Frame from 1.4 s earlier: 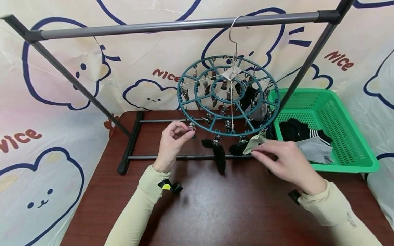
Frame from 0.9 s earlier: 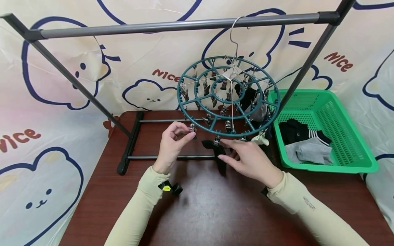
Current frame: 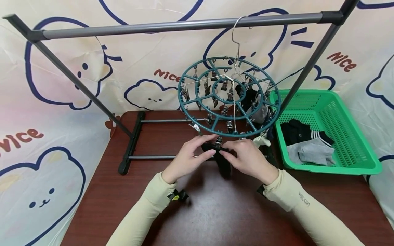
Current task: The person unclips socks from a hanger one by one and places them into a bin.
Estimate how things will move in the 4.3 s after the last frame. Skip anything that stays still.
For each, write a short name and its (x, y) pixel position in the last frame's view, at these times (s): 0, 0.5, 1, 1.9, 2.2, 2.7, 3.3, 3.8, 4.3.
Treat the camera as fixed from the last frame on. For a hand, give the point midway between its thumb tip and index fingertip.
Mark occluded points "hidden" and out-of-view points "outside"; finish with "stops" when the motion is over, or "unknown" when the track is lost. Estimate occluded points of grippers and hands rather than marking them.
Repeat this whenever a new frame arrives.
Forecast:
short black sock: (222, 161) (223, 162) (223, 163) (223, 163) (223, 164) (225, 166) (227, 170) (232, 169) (247, 163)
left hand: (212, 143) (219, 143) (222, 143) (221, 144) (220, 144) (220, 143) (216, 141) (212, 139) (208, 137)
right hand: (216, 151) (217, 151) (219, 153) (217, 153) (217, 153) (218, 158) (220, 163) (227, 162) (249, 157)

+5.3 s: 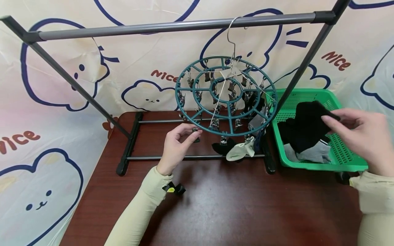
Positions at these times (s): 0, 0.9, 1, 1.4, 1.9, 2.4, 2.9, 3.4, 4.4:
short black sock: (307, 125) (300, 101) (297, 101) (298, 104) (305, 112) (308, 116) (308, 121) stops
right hand: (321, 118) (304, 91) (301, 91) (302, 98) (312, 107) (316, 111) (316, 115) (315, 117) (312, 115)

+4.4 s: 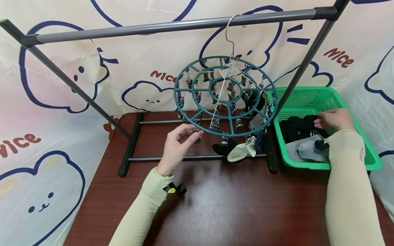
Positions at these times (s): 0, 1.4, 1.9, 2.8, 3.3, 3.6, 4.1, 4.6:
long black sock: (223, 148) (223, 148) (220, 155) (222, 157) (224, 157) (224, 158) (223, 159) (220, 164)
left hand: (196, 131) (197, 136) (212, 147) (222, 146) (223, 143) (223, 143) (223, 146) (219, 142)
right hand: (314, 114) (224, 150) (217, 156) (219, 160) (214, 156) (215, 157) (214, 158) (216, 166)

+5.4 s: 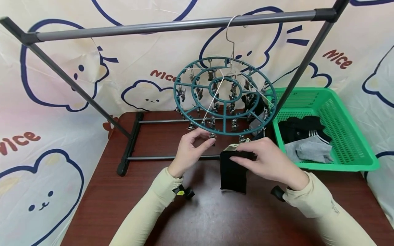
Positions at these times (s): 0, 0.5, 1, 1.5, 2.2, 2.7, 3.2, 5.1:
long black sock: (233, 171) (261, 160) (293, 135) (311, 122) (320, 118) (304, 124) (300, 129) (297, 132)
left hand: (210, 139) (207, 137) (200, 135) (196, 133) stops
right hand: (230, 160) (263, 145) (308, 120) (330, 96) (332, 97) (310, 102) (304, 102) (314, 121)

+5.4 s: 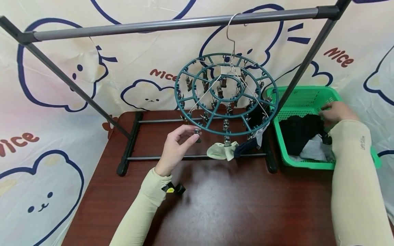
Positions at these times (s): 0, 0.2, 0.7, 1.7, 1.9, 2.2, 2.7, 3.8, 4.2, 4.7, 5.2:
pale green sock: (222, 151) (222, 151) (222, 151) (222, 151) (213, 151) (211, 155) (217, 158) (217, 158) (218, 160) (217, 164) (219, 175)
left hand: (194, 133) (193, 132) (189, 131) (185, 127) (187, 129) (192, 137) (212, 147) (218, 147) (217, 145) (215, 145) (209, 141)

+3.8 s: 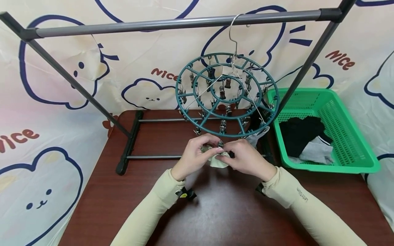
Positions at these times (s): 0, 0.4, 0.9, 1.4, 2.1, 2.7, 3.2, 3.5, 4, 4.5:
pale green sock: (217, 159) (218, 160) (217, 165) (219, 175) (226, 183) (272, 152) (309, 135) (309, 137) (302, 147) (303, 148)
left hand: (218, 147) (217, 146) (215, 145) (209, 141) (201, 138) (195, 135) (192, 134) stops
right hand: (214, 158) (212, 157) (213, 165) (216, 177) (227, 182) (274, 153) (310, 134) (312, 135) (303, 143) (305, 144)

